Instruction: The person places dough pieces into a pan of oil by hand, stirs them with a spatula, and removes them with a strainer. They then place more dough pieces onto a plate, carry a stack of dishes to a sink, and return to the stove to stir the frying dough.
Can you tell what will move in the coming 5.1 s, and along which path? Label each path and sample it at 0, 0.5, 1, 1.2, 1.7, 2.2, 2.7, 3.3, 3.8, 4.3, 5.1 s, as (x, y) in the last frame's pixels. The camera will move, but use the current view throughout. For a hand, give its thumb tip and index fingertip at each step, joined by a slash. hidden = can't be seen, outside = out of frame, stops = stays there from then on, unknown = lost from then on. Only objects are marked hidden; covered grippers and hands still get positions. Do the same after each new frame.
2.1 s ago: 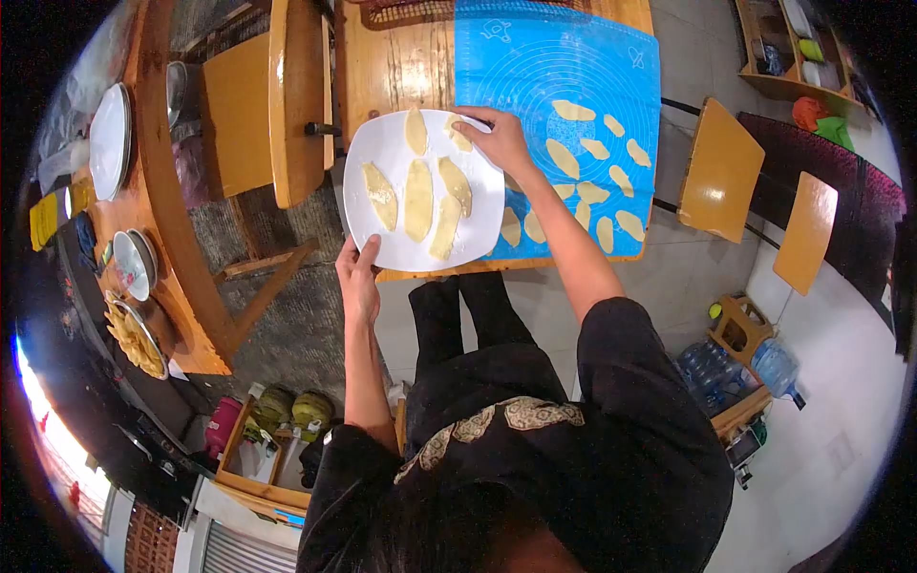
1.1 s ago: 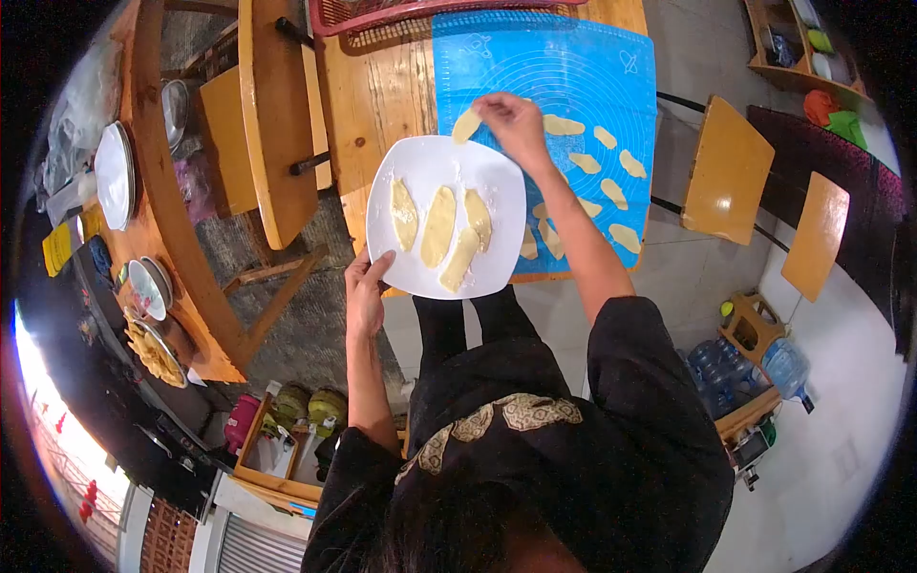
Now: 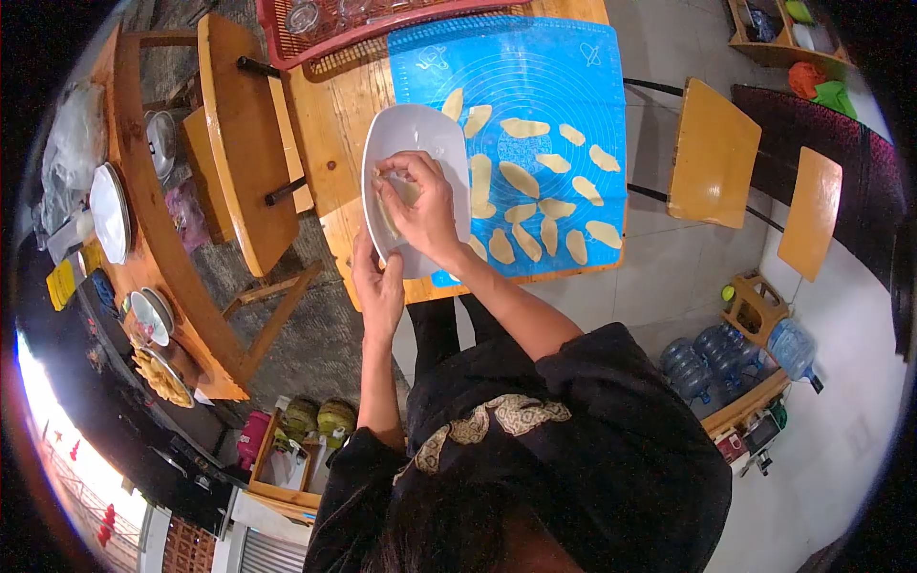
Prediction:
white square plate: (415, 191) (404, 202) (384, 204) (399, 203) (409, 216) (387, 208) (420, 208) (426, 204) (402, 222) (540, 253) (151, 168)
long pointed dough piece: (385, 205) (394, 193) (504, 83) (504, 83) (504, 83) (504, 83) (504, 83) (504, 83) (504, 83) (504, 83) hidden
long flat dough piece: (404, 231) (404, 231) (404, 231) (404, 231) (407, 235) (544, 82) (545, 79) (545, 79) (545, 79) (545, 79) hidden
floury oval dough piece: (415, 236) (415, 236) (415, 236) (415, 236) (415, 236) (415, 236) (451, 205) (467, 206) (568, 95) (544, 162) hidden
left hand: (392, 257)/(375, 214) (375, 263)/(361, 228) (351, 273)/(335, 240) (363, 271)/(350, 232) (367, 281)/(355, 242) (354, 276)/(337, 239) (377, 272)/(362, 231) (378, 264)/(369, 225) (359, 285)/(351, 253) (466, 342)/(504, 329) (171, 349)/(178, 338)
right hand: (381, 184)/(385, 163) (401, 177)/(400, 167) (500, 92)/(510, 76) (411, 179)/(406, 156) (417, 200)/(413, 191) (538, 87)/(541, 79) (447, 180)/(444, 160) (471, 186)/(468, 175) (572, 117)/(571, 108) (490, 210)/(443, 209) (126, 196)/(133, 185)

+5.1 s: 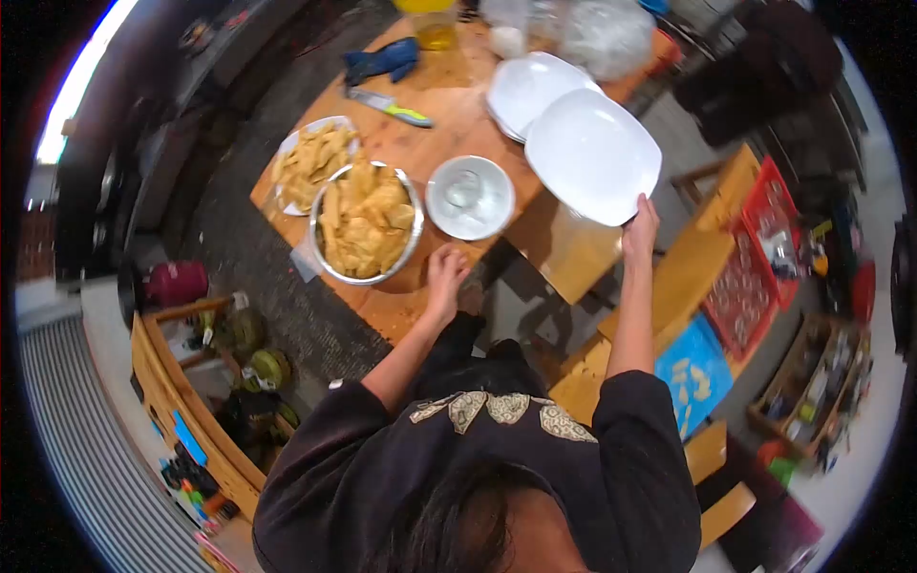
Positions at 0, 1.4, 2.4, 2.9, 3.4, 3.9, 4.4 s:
white square plate: (593, 156) (551, 83) stops
stack of small white bowls: (470, 198) (551, 98) (554, 79) stops
left hand: (461, 251)/(460, 247) (538, 84)/(511, 91) (503, 218)/(504, 182) (324, 414)/(325, 410) (230, 382)/(228, 377) (148, 303)/(149, 295) (201, 295)/(204, 301)
right hand: (647, 201)/(640, 194) (568, 75)/(571, 81) (508, 246)/(501, 262) (282, 408)/(291, 412) (210, 377)/(224, 385) (172, 292)/(189, 299) (169, 209)/(164, 198)

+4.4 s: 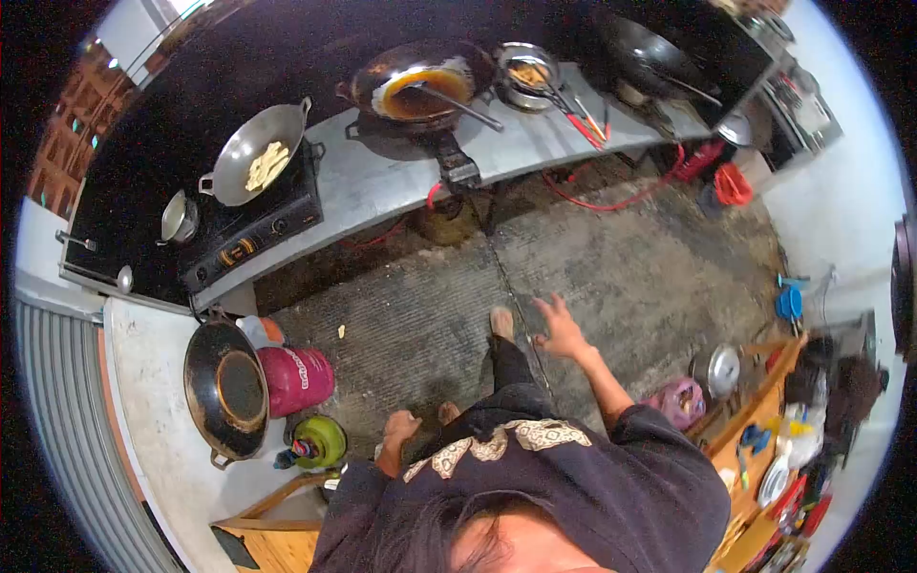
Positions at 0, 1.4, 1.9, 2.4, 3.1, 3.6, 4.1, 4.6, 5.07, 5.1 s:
metal spatula: (579, 105) (548, 45) (285, 123) (246, 186) (244, 153) (253, 179) (244, 180) (235, 159) (203, 184) (202, 185)
batch of pale half-fried dough: (266, 165) (266, 165) (266, 165) (230, 201) (220, 205) (227, 200) (223, 181) (220, 182) (203, 201) (202, 203)
left hand: (415, 417)/(409, 422) (425, 327)/(426, 333) (380, 368)/(386, 373) (387, 390)/(384, 386) (355, 363)/(359, 364) (355, 375)/(360, 380) (342, 380)/(349, 381) (367, 376)/(360, 377) (358, 382)/(364, 384) (358, 384)/(366, 385)
right hand: (537, 326)/(541, 297) (564, 76)/(567, 67) (334, 118)/(335, 108) (272, 176)/(274, 171) (254, 131)/(261, 128) (272, 160)/(280, 158) (269, 177)/(276, 170) (256, 141)/(260, 136) (226, 162)/(227, 160) (225, 163)/(226, 161)

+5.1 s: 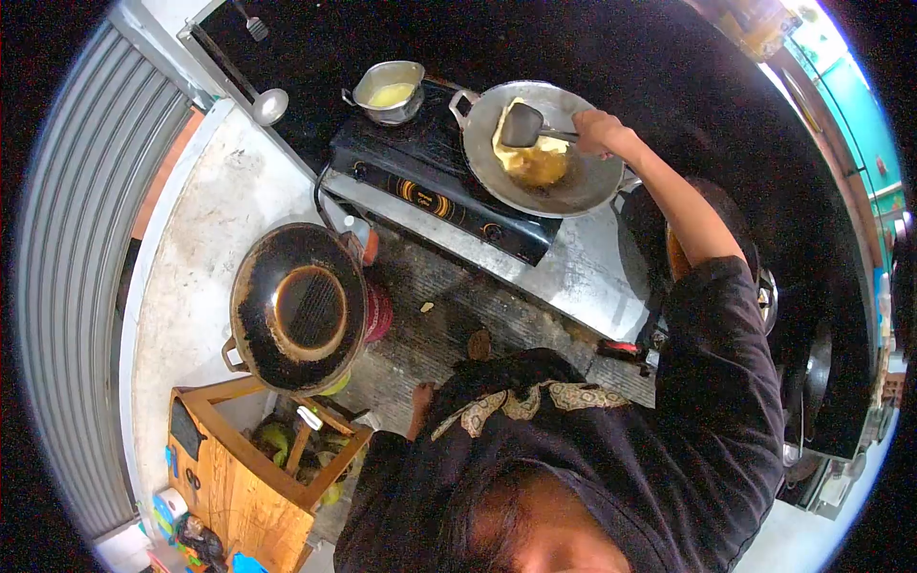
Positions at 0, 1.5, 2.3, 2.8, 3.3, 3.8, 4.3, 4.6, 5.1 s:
metal spatula: (553, 135) (619, 154) (597, 138) (605, 149) (600, 164) (603, 163) (584, 193) (596, 190) (601, 180)
batch of pale half-fried dough: (521, 138) (541, 159) (541, 159) (541, 159) (532, 160) (538, 160) (520, 154) (526, 152) (532, 153)
right hand: (587, 142)/(586, 138) (646, 169)/(646, 164) (627, 170)/(627, 156) (645, 177)/(640, 162) (655, 199)/(650, 184) (640, 195)/(640, 185) (604, 208)/(605, 203) (622, 210)/(619, 209) (628, 209)/(628, 200)

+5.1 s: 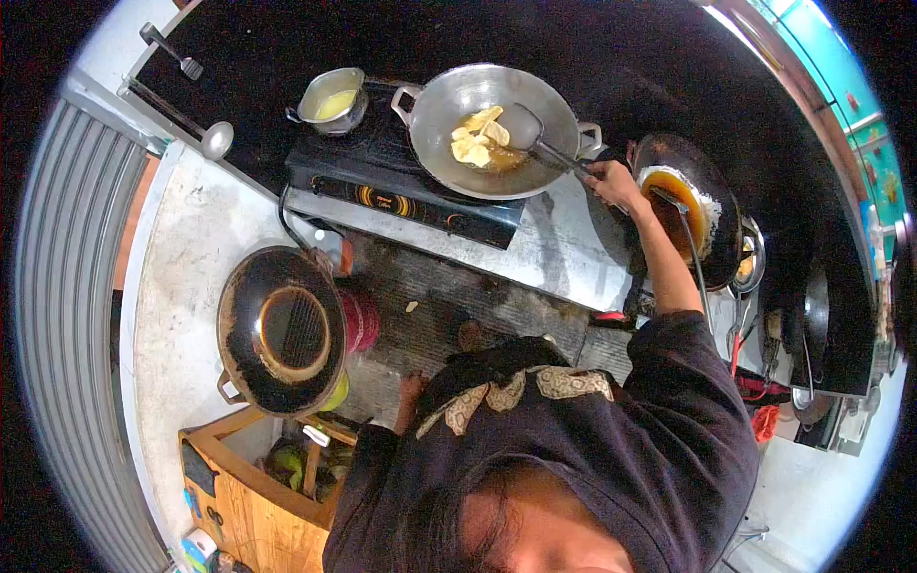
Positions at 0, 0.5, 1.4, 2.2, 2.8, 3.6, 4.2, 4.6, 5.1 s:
metal spatula: (556, 152) (526, 132) (524, 118) (542, 154) (544, 126) (515, 152) (530, 172) (530, 172) hidden
left hand: (424, 371)/(421, 369) (421, 374)/(420, 377) (418, 369)/(422, 376) (417, 363)/(418, 365) (423, 369)/(423, 372) (423, 371)/(429, 374) (533, 321)/(547, 308) (600, 292)/(609, 295) (585, 394)/(578, 395)
right hand: (589, 178)/(588, 168) (557, 164)/(561, 151) (567, 147)/(558, 129) (591, 184)/(586, 167) (583, 168)/(580, 149) (547, 197)/(533, 163) (556, 290)/(531, 279) (667, 376)/(664, 381) (734, 337)/(736, 340)

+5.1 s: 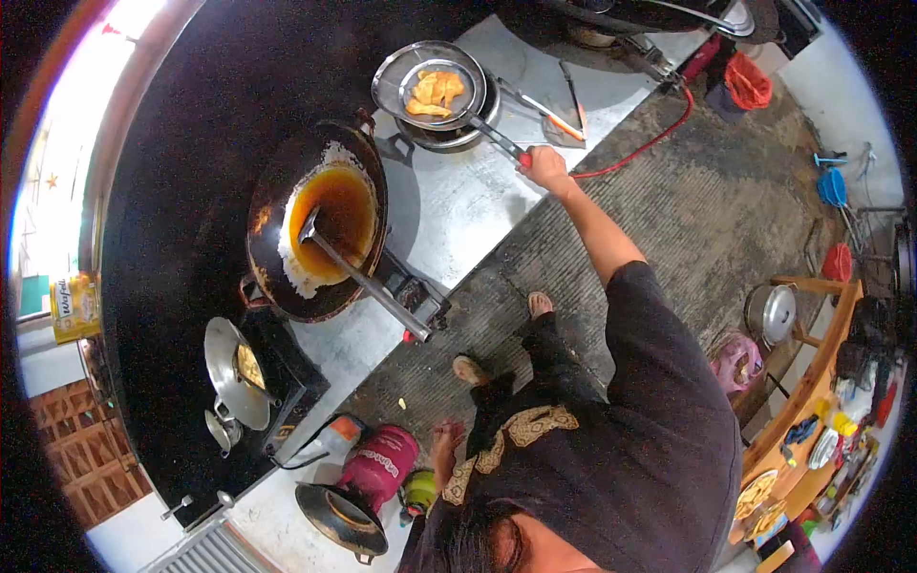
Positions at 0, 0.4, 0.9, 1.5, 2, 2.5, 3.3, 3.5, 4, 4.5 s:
red-handled mesh strainer: (450, 103) (457, 104) (682, 293) (750, 562) (765, 552) (771, 535) (769, 514) (773, 517) (780, 539) (793, 409)
batch of golden fried dough: (434, 93) (440, 91) (680, 248) (764, 543) (774, 537) (776, 521) (771, 492) (761, 495) stops
left hand: (447, 423)/(452, 421) (472, 418)/(474, 416) (479, 386)/(477, 388) (695, 468)/(689, 462) (743, 489)/(738, 490) (761, 472)/(758, 469) (774, 458)/(769, 450) (776, 463)/(771, 457) (770, 483)/(775, 468) (578, 439)/(573, 435)
right hand: (520, 170)/(531, 162) (519, 155)/(529, 149) (664, 428)/(676, 392) outside outside/(714, 572) (716, 565)/(723, 562) (712, 555)/(727, 551) (715, 556)/(725, 554) (726, 562)/(730, 558) (749, 479)/(760, 463)

